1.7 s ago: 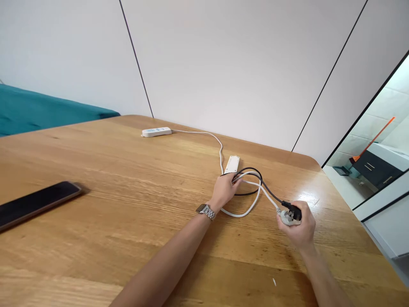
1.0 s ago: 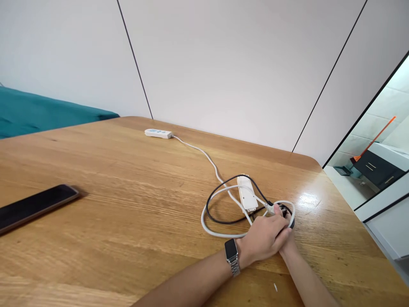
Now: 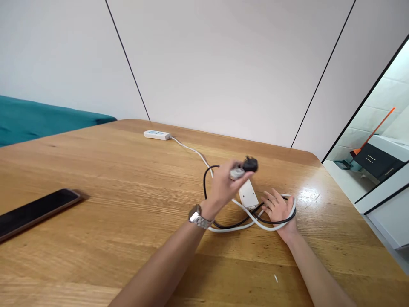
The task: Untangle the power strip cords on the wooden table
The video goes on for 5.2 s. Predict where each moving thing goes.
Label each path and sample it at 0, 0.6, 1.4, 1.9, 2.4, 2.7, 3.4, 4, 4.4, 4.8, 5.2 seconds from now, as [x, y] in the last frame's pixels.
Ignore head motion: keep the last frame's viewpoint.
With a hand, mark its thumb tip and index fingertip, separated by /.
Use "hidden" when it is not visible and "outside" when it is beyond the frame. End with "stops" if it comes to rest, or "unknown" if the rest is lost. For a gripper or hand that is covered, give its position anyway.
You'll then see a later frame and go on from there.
white power strip with black cord: [248, 194] [244, 193] [246, 189] [242, 182] [243, 182] [242, 182] [240, 182] [241, 182] [244, 180] [240, 181] [250, 179]
white power strip with white cord: [157, 135] [147, 134] [152, 134] [156, 134] [156, 135] [154, 135] [148, 134] [151, 134] stops
left hand: [250, 172]/[242, 171] [220, 158]/[201, 163] [235, 191]/[234, 186] [241, 220]/[244, 217] unknown
right hand: [292, 193]/[272, 190] [273, 216]/[271, 218] [266, 214]/[260, 205] [265, 209]/[257, 207] [235, 274]/[237, 237] [243, 248]/[244, 241] [260, 220]/[268, 233] [246, 234]/[269, 234] [271, 218]/[290, 225] [297, 202]/[297, 221] [289, 205]/[281, 218]

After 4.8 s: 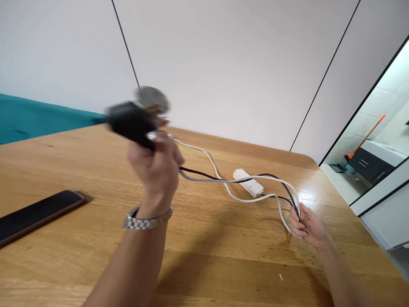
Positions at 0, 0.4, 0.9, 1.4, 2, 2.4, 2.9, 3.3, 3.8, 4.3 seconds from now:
white power strip with black cord: [249, 182] [256, 181] [248, 177] [254, 181] [279, 190] [284, 188] [284, 192] stops
white power strip with white cord: [164, 136] [166, 136] [173, 137] [174, 134] [183, 137] [184, 141] [181, 142] [182, 141] [178, 143] [178, 143]
left hand: [169, 130]/[173, 130] [275, 186]/[257, 192] [288, 207]/[272, 215] [233, 149]/[224, 178] [154, 133]/[154, 167] [167, 134]/[167, 163] [246, 170]/[233, 184] [257, 183]/[249, 196] [232, 184]/[229, 192] [235, 185]/[243, 197]
right hand: [300, 203]/[299, 222] [292, 205]/[284, 218] [266, 225]/[268, 244] [258, 230]/[271, 239] [267, 213]/[280, 222] [273, 209]/[278, 215] [272, 205]/[277, 218] [274, 217]/[271, 218] [273, 218]/[271, 206] [271, 209]/[272, 208]

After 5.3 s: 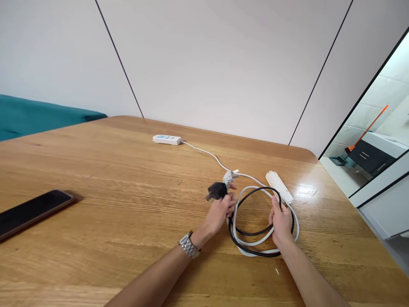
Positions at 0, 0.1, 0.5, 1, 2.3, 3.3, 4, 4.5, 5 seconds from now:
white power strip with black cord: [279, 188] [279, 188] [279, 187] [280, 189] [280, 194] [245, 188] [135, 151] stops
right hand: [274, 196]/[274, 213] [273, 196]/[273, 212] [275, 197]/[273, 206] [266, 206]/[261, 210] [261, 222]/[258, 224] [269, 203]/[264, 202] [264, 201]/[260, 211] [254, 211]/[266, 223] [254, 213]/[267, 223]

